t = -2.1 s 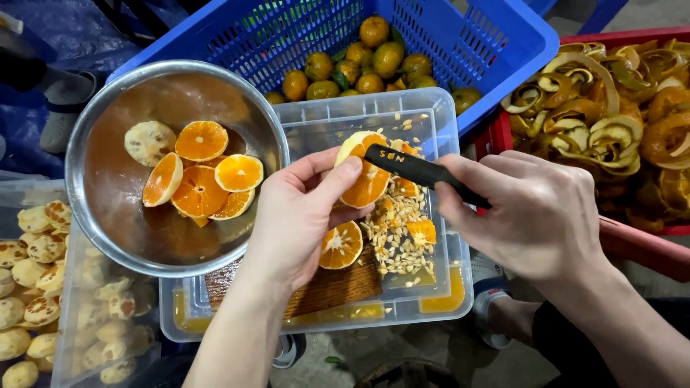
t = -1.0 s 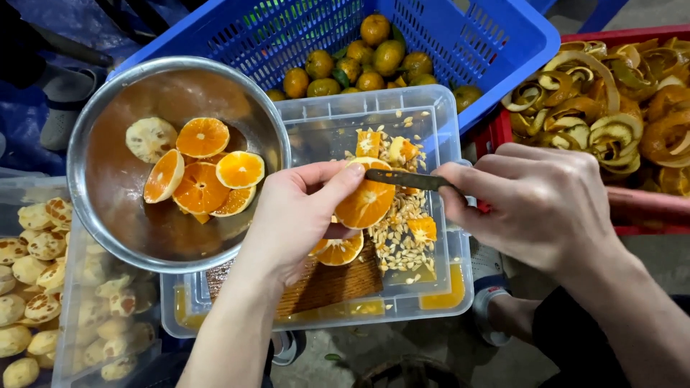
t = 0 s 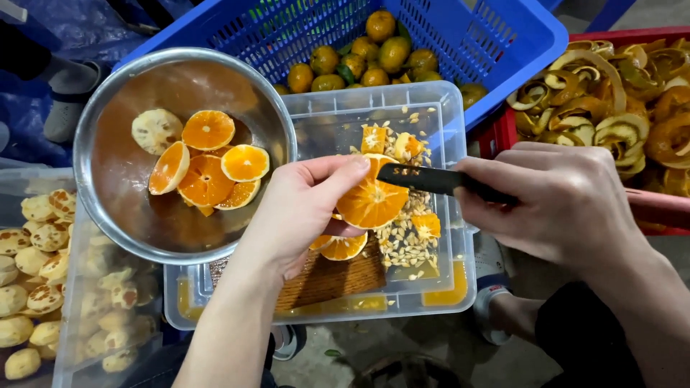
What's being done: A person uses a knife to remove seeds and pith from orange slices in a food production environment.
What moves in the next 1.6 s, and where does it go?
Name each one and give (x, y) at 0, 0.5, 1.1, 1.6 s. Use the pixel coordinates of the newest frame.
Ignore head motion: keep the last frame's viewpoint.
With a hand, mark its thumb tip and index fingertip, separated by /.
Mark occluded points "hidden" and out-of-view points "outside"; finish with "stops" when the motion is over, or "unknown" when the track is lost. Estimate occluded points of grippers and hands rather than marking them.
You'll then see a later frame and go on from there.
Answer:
peeled orange half: (373, 194) (365, 172) (356, 156) (358, 152)
black-bladed knife with reddish handle: (453, 183) (463, 169) (466, 163) (467, 163)
left hand: (368, 162)/(381, 170) (345, 149)/(357, 143) (327, 137)/(340, 131) (362, 175)/(349, 126)
right hand: (460, 187)/(463, 171) (479, 184)/(471, 157) (474, 178)/(475, 150) (469, 179)/(469, 150)

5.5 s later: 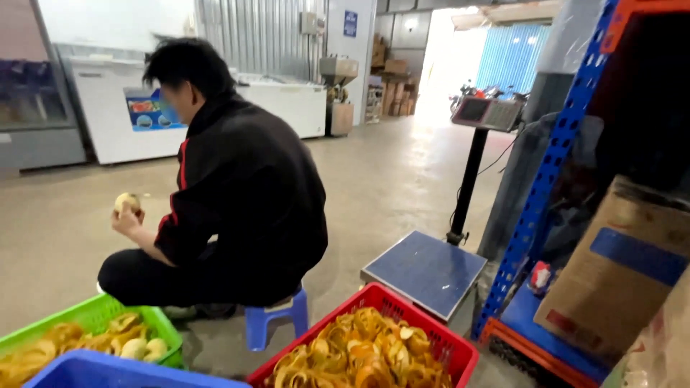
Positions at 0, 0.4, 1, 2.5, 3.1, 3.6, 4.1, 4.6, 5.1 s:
right hand: (288, 284)/(282, 274) outside outside outside outside outside outside outside outside

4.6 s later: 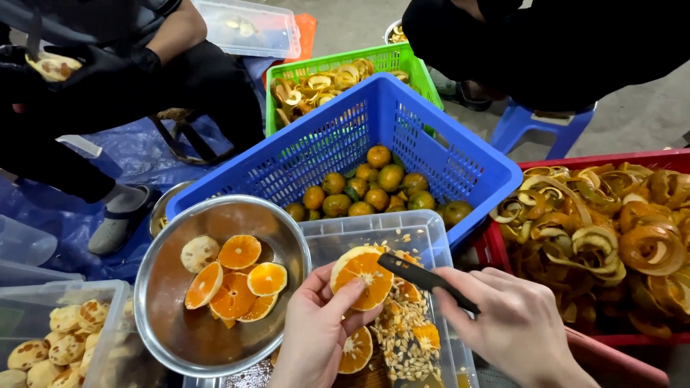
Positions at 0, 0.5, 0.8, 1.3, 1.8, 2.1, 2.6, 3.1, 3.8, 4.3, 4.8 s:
black-bladed knife with reddish handle: (436, 283) (433, 286) (432, 291) (428, 293) (435, 285) (424, 304) (435, 283) (426, 297) (431, 295) (424, 306) (429, 300)
right hand: (444, 290)/(436, 273) (441, 293)/(432, 276) (441, 298)/(433, 281) (434, 296)/(432, 284) (442, 291)/(434, 278) (432, 305)/(426, 289) (441, 290)/(437, 272) (434, 296)/(432, 289) (442, 296)/(436, 288) (434, 305)/(429, 295) (439, 301)/(432, 290)

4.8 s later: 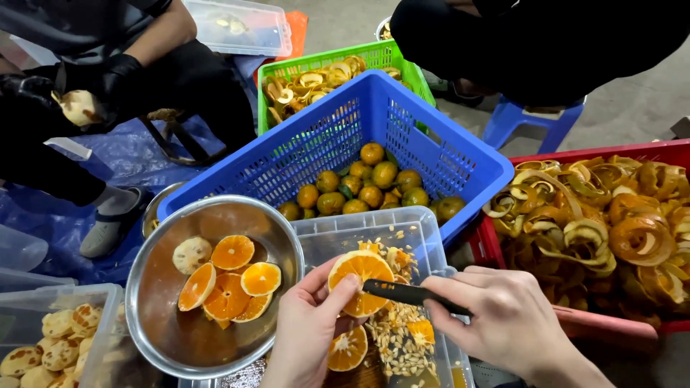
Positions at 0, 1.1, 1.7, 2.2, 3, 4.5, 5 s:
black-bladed knife with reddish handle: (423, 296) (425, 293) (428, 289) (427, 285) stops
left hand: (355, 277)/(353, 256) (356, 276)/(351, 256) (347, 269)/(347, 259) (360, 278)/(356, 259) (365, 279)/(365, 261) (367, 285)/(362, 261) (367, 286)/(367, 263)
right hand: (432, 297)/(425, 287) (436, 297)/(430, 284) (439, 297)/(430, 283) (436, 294)/(429, 274) (436, 292)/(432, 273) (443, 290)/(438, 268) (440, 288)/(431, 274)

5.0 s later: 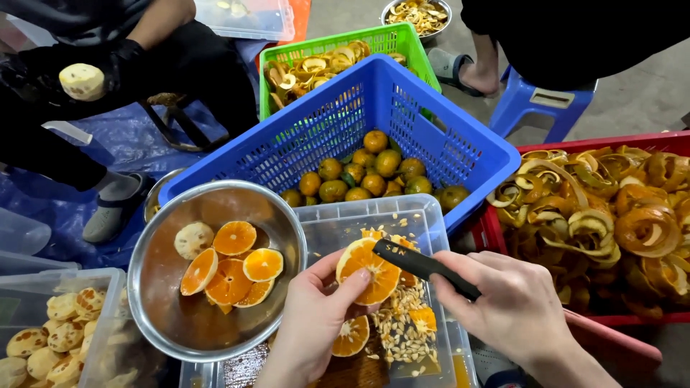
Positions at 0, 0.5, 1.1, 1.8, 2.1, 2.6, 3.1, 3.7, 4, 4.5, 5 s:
black-bladed knife with reddish handle: (432, 269) (426, 287) (432, 280) (431, 275) (429, 278) (428, 277) (429, 278) (428, 285) (421, 297) (432, 271) (429, 274)
left hand: (369, 272)/(368, 250) (363, 269)/(365, 246) (361, 267)/(363, 247) (364, 266)/(372, 256) (367, 267)/(373, 255) (361, 264)/(373, 259) (365, 265)/(372, 259) (359, 269)/(368, 271) (351, 263)/(363, 263) (367, 277)/(364, 255) (367, 279)/(359, 246)
right hand: (443, 275)/(433, 261) (436, 286)/(431, 275) (442, 282)/(435, 268) (443, 283)/(435, 264) (437, 285)/(432, 265) (440, 282)/(431, 266) (436, 289)/(427, 274) (437, 285)/(428, 275) (430, 298)/(419, 286) (444, 279)/(431, 263) (438, 278)/(434, 267)

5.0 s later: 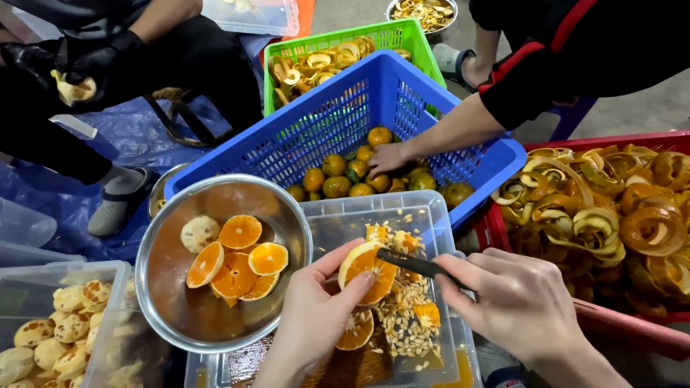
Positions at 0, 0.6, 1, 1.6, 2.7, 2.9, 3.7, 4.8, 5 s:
black-bladed knife with reddish handle: (434, 271) (437, 270) (434, 279) (438, 271) (436, 277) (434, 275) (435, 275) (426, 290) (428, 302)
left hand: (373, 275)/(365, 242) (372, 277)/(363, 243) (369, 275)/(361, 241) (366, 270)/(361, 240) (366, 269)/(365, 246) (366, 270)/(367, 243) (361, 264)/(365, 245) (356, 259)/(365, 248) (350, 255)/(363, 247)
right hand: (444, 275)/(439, 263) (446, 275)/(442, 263) (445, 280)/(440, 271) (447, 278)/(441, 265) (446, 283)/(434, 272) (446, 279)/(435, 268) (446, 280)/(439, 266) (434, 294)/(427, 278) (435, 301)/(427, 289)

